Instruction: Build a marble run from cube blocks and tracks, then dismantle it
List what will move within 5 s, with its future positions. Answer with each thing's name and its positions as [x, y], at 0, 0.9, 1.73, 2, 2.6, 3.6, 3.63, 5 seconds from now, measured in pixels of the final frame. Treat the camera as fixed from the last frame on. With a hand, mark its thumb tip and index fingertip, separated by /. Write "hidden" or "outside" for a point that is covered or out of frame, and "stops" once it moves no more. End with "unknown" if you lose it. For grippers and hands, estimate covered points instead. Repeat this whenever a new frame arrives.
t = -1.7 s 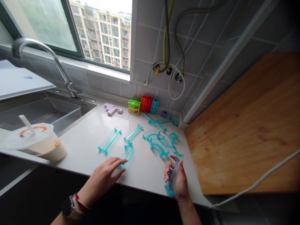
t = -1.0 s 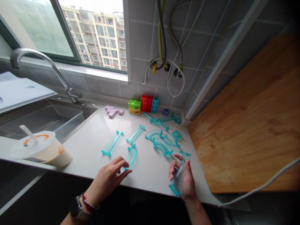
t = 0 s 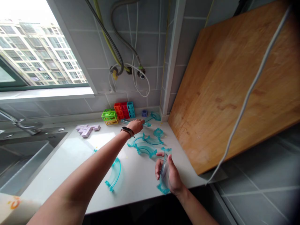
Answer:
translucent teal curved track: [164, 171] [142, 153] [131, 175] [136, 181] [135, 179] [134, 181] [134, 181] [133, 178]
translucent teal curved track: [144, 124] [125, 175] [119, 180] [122, 185] [123, 186] [129, 185] [129, 185] [128, 181]
left hand: [144, 127]/[145, 125] [130, 158]/[134, 148] [124, 159]/[131, 154] [127, 161]/[134, 159] [127, 165]/[133, 154] [129, 167]/[136, 156] [129, 167]/[136, 156] [130, 164]/[135, 154]
right hand: [171, 155]/[158, 157] [138, 153]/[134, 145] [139, 173]/[125, 165] [138, 180]/[125, 175] [129, 168]/[126, 163] [128, 170]/[132, 164] [128, 170]/[132, 164] [129, 167]/[134, 163]

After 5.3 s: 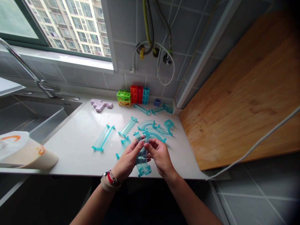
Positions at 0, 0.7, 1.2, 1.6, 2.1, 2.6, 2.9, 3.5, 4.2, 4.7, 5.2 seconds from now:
translucent teal curved track: [145, 155] [146, 154] [158, 138] [141, 161] [139, 158] [142, 154] [142, 156] [147, 153] [156, 152] [164, 151] [149, 158]
translucent teal curved track: [140, 156] [141, 156] [136, 152] [137, 159] [134, 159] [136, 157] [137, 157] [141, 154] [141, 155] [142, 161] [143, 160]
left hand: [145, 142]/[147, 136] [145, 141]/[148, 137] [139, 136]/[143, 133] [145, 138]/[152, 145] [141, 137]/[149, 139] [140, 138]/[147, 139] [140, 141]/[144, 137] [149, 149]/[146, 139] [140, 142]/[142, 135] [142, 140]/[140, 148] [141, 143]/[141, 145]
right hand: [144, 144]/[146, 143] [145, 143]/[147, 141] [155, 146]/[155, 134] [150, 158]/[138, 159] [151, 161]/[137, 161] [152, 158]/[139, 155] [156, 160]/[141, 156] [149, 154]/[146, 147] [156, 146]/[153, 148] [158, 148]/[162, 148] [144, 149]/[141, 145]

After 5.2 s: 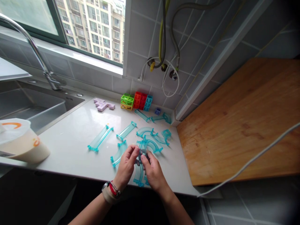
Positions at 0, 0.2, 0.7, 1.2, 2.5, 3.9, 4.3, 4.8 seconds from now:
translucent teal curved track: [146, 165] [147, 164] [143, 165] [153, 160] [142, 173] [161, 160] [178, 151] [174, 151]
translucent teal curved track: [140, 166] [136, 163] [137, 162] [139, 163] [137, 171] [159, 159] [177, 150] [173, 150]
left hand: [140, 149]/[139, 151] [139, 149]/[136, 148] [138, 147]/[139, 144] [142, 149]/[140, 146] [142, 146]/[147, 148] [171, 147]/[168, 145] [156, 154]/[156, 152] [134, 168]/[136, 165]
right hand: [142, 155]/[138, 151] [143, 154]/[139, 150] [139, 157]/[136, 151] [148, 149]/[150, 145] [148, 176]/[134, 179] [162, 164]/[158, 158] [176, 153]/[173, 152] [176, 154]/[178, 148]

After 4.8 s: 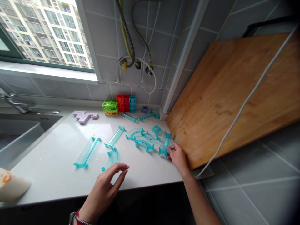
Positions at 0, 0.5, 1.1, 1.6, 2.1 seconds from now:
translucent teal straight track: [88, 152] [90, 151] [97, 147] [90, 158] [94, 155]
translucent teal quarter-turn track: [112, 159] [112, 159] [112, 159] [113, 162] [116, 164]
left hand: [126, 174]/[128, 170] [94, 155]/[88, 149] [98, 156]/[91, 144] [99, 166]/[91, 159] [101, 157]/[101, 153]
right hand: [168, 147]/[170, 141] [174, 149]/[173, 149] [172, 154]/[170, 152] [112, 163]/[118, 164] [129, 155]/[131, 158]

